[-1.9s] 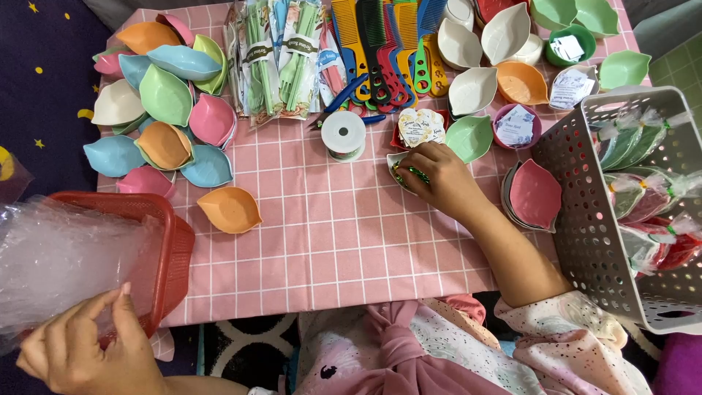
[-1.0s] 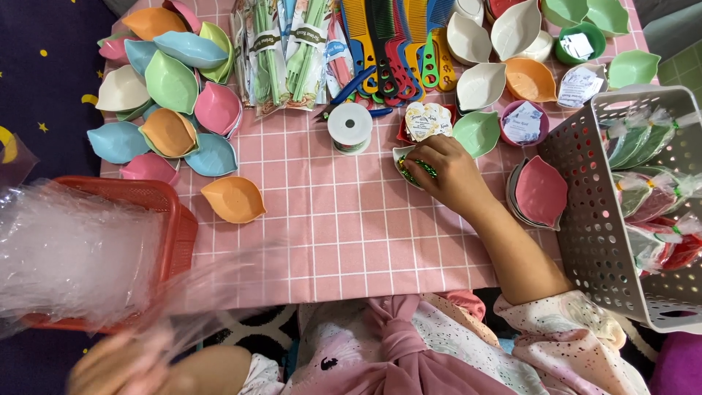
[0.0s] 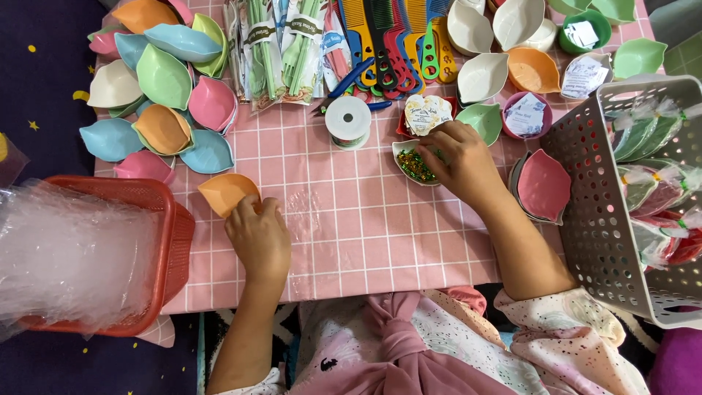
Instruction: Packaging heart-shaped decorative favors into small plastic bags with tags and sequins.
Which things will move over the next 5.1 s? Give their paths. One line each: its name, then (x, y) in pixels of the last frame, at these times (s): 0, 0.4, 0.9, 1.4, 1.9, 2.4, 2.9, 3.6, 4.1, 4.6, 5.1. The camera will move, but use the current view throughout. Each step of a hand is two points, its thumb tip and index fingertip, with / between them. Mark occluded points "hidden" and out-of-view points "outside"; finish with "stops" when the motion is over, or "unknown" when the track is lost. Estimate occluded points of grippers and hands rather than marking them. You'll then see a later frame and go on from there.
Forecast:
orange leaf-shaped dish: (228, 194) (298, 185) (366, 171) (427, 157) (397, 168) (389, 177) (377, 200) (366, 210) (371, 207) (364, 193) (377, 201)
small clear plastic bag: (307, 233) (307, 233) (307, 233) (391, 224) (369, 231) (369, 235) (368, 224) (366, 218) (370, 210) (367, 195) (376, 200)
left hand: (273, 212)/(275, 211) (317, 214)/(324, 213) (384, 211)/(386, 206) (376, 199)/(376, 199) (367, 184)/(370, 184) (380, 202)/(384, 195) (370, 187)/(380, 179) (356, 160)/(375, 146) (360, 175)/(387, 183) (359, 177)/(373, 174) (364, 181)/(377, 175)
right hand: (417, 147)/(421, 146) (387, 183)/(384, 179) (381, 187)/(389, 170) (446, 137)/(452, 112) (408, 150)/(405, 138) (398, 151)/(402, 141) (387, 171)/(383, 166) (377, 186)/(374, 180) (387, 169)/(386, 164) (468, 107)/(465, 105) (405, 168)/(402, 152)

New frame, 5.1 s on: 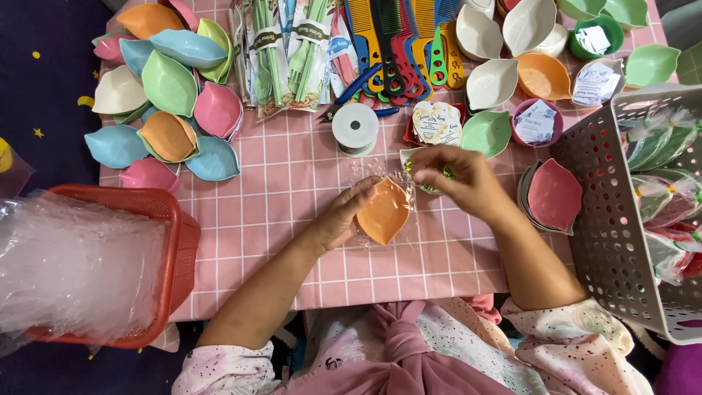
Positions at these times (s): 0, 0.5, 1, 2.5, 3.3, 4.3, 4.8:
orange leaf-shaped dish: (383, 211) (383, 224) (378, 222) (385, 232) (381, 239) (385, 216) (386, 203)
small clear plastic bag: (381, 205) (382, 214) (375, 212) (384, 224) (379, 230) (381, 216) (383, 203)
heart-shaped paper tag: hidden hidden (440, 124) (420, 124) (388, 204) stops
left hand: (369, 188)/(382, 182) (388, 198)/(396, 203) (375, 189)/(365, 152) (375, 185)/(375, 182) (375, 185)/(376, 183) (371, 193)/(369, 195) (377, 194)/(381, 178)
right hand: (412, 177)/(408, 161) (397, 188)/(400, 186) (456, 125)/(459, 115) (430, 126)/(430, 117) (396, 181)/(392, 187) (402, 193)/(403, 189) (405, 168)/(406, 157)

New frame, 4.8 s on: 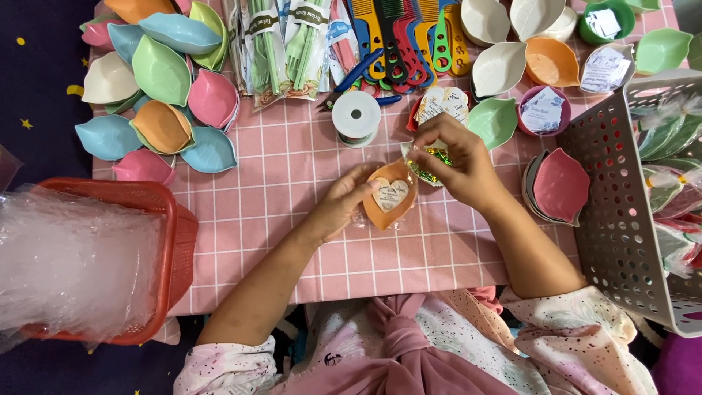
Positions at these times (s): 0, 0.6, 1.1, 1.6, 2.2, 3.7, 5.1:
orange leaf-shaped dish: (389, 195) (383, 188) (381, 201) (375, 231) (376, 243) (382, 237) (377, 242)
small clear plastic bag: (386, 195) (381, 185) (377, 192) (379, 220) (379, 232) (384, 228) (379, 232)
heart-shaped paper tag: (389, 194) (386, 193) (381, 210) (372, 236) (370, 248) (377, 240) (372, 244)
left hand: (380, 186)/(384, 170) (360, 166)/(375, 154) (357, 163)/(378, 163) (384, 201)/(392, 200) (395, 220)/(401, 203) (392, 199)/(401, 198) (383, 200)/(389, 205)
right hand: (409, 159)/(410, 148) (400, 161)/(399, 160) (393, 161)/(395, 166) (393, 174)/(389, 150) (387, 188)/(380, 188) (396, 194)/(390, 185) (399, 202)/(390, 197)

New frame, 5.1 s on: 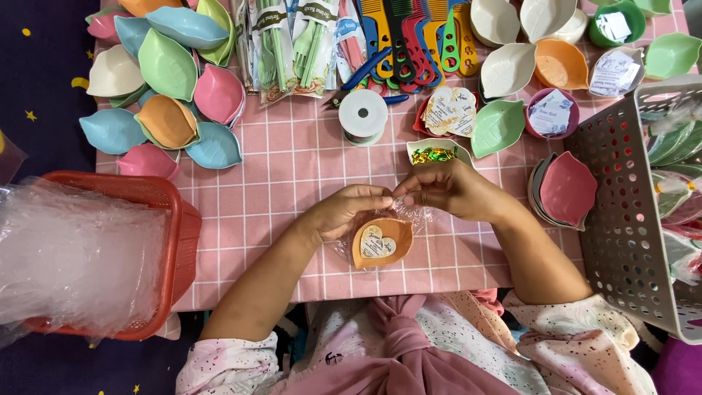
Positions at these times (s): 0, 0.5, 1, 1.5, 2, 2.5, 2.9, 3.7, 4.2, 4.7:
orange leaf-shaped dish: (382, 242) (379, 240) (378, 234) (385, 229) (389, 232) (404, 227) (415, 225) (407, 220) (405, 217) (409, 208)
small clear plastic bag: (384, 233) (386, 234) (387, 226) (393, 218) (395, 222) (402, 223) (412, 221) (405, 216) (403, 214) (406, 205)
heart-shaped paper tag: (376, 244) (372, 244) (373, 238) (383, 235) (387, 237) (403, 229) (414, 225) (405, 223) (404, 218) (408, 209)
left hand: (389, 200)/(394, 206) (405, 213)/(403, 204) (388, 194)/(393, 196) (389, 196)/(391, 197) (397, 201)/(391, 208) (386, 196)/(386, 196) (391, 194)/(390, 180) (389, 189)/(392, 184) (386, 182)/(387, 176) (385, 181)/(382, 166)
right hand: (405, 202)/(395, 197) (399, 195)/(396, 192) (399, 197)/(401, 194) (397, 188)/(395, 189) (398, 185)/(392, 180) (391, 195)/(394, 186) (386, 193)/(394, 186) (397, 185)/(393, 187) (392, 182)/(393, 177) (390, 186)/(385, 180)

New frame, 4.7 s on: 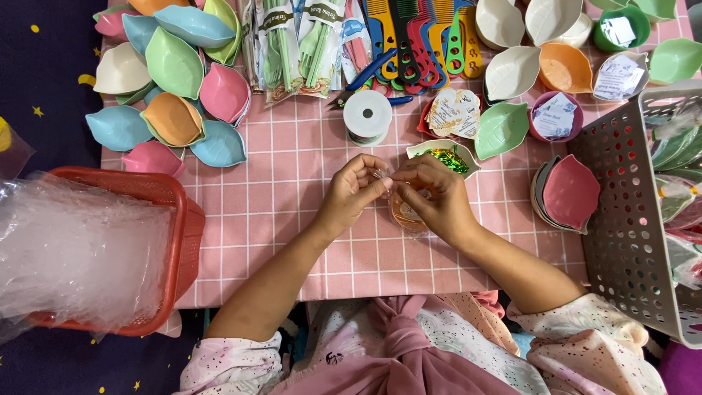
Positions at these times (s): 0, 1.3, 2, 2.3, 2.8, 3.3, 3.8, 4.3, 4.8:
orange leaf-shaped dish: (412, 207) (399, 226) (372, 226) (370, 228) (380, 216) stops
small clear plastic bag: (409, 205) (398, 223) (372, 221) (371, 222) (380, 214) stops
heart-shaped paper tag: (411, 208) (398, 232) (368, 230) (366, 234) (379, 220) (383, 215) stops
left hand: (389, 180)/(386, 166) (393, 185)/(405, 179) (390, 187)/(400, 185) (383, 187)/(388, 187) (368, 178)/(370, 180) (363, 174)/(365, 176) (367, 179)/(372, 180) stops
right hand: (394, 186)/(389, 179) (398, 180)/(405, 180) (387, 182)/(384, 184) (391, 174)/(383, 170) (452, 160)/(453, 158) (450, 164)/(456, 161) (444, 158)/(447, 157) (438, 163)/(444, 160) (449, 162)/(443, 156)

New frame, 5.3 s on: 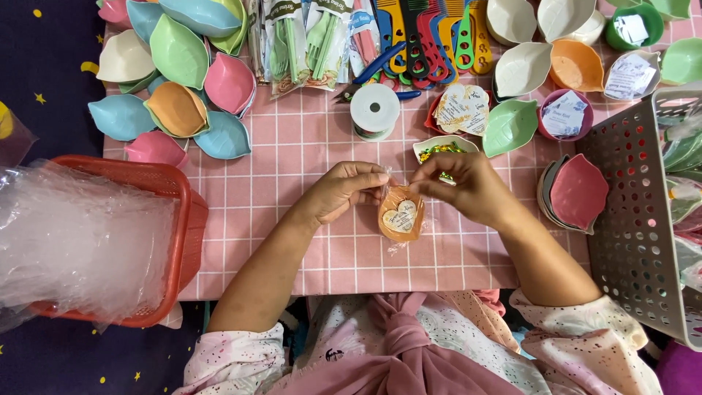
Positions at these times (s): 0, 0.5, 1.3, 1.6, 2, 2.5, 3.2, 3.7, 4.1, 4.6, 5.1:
orange leaf-shaped dish: (400, 213) (408, 217) (403, 217) (405, 214) (404, 216) (397, 207) (401, 210) (400, 213) (396, 208) (390, 188) (393, 195)
small clear plastic bag: (400, 211) (407, 215) (402, 214) (404, 212) (402, 212) (397, 204) (400, 205) (399, 210) (396, 203) (388, 184) (390, 189)
heart-shaped paper tag: (400, 216) (407, 220) (401, 223) (404, 219) (401, 219) (396, 208) (402, 210) (399, 216) (395, 210) (392, 192) (392, 199)
gold twist tie: (408, 184) (398, 191) (395, 182) (395, 178) (395, 178) (392, 175) hidden hidden (399, 182) (379, 159) (374, 164)
left hand: (385, 178)/(390, 179) (393, 183)/(400, 182) (393, 184)/(395, 167) (391, 178)/(387, 164) (391, 179)/(388, 168) (389, 171)/(389, 167) (404, 186)/(400, 180) (407, 189)/(409, 183) (402, 180)/(402, 180) (382, 158)/(378, 158) (372, 165)/(371, 160)
right hand: (411, 195)/(409, 189) (401, 202)/(406, 194) (405, 182)/(404, 174) (402, 176)/(400, 175) (397, 184)/(398, 180) (398, 174)/(398, 173) (393, 169)/(402, 150) (398, 174)/(398, 167) (410, 162)/(408, 148) (367, 207)/(398, 157) (385, 224)/(388, 162)

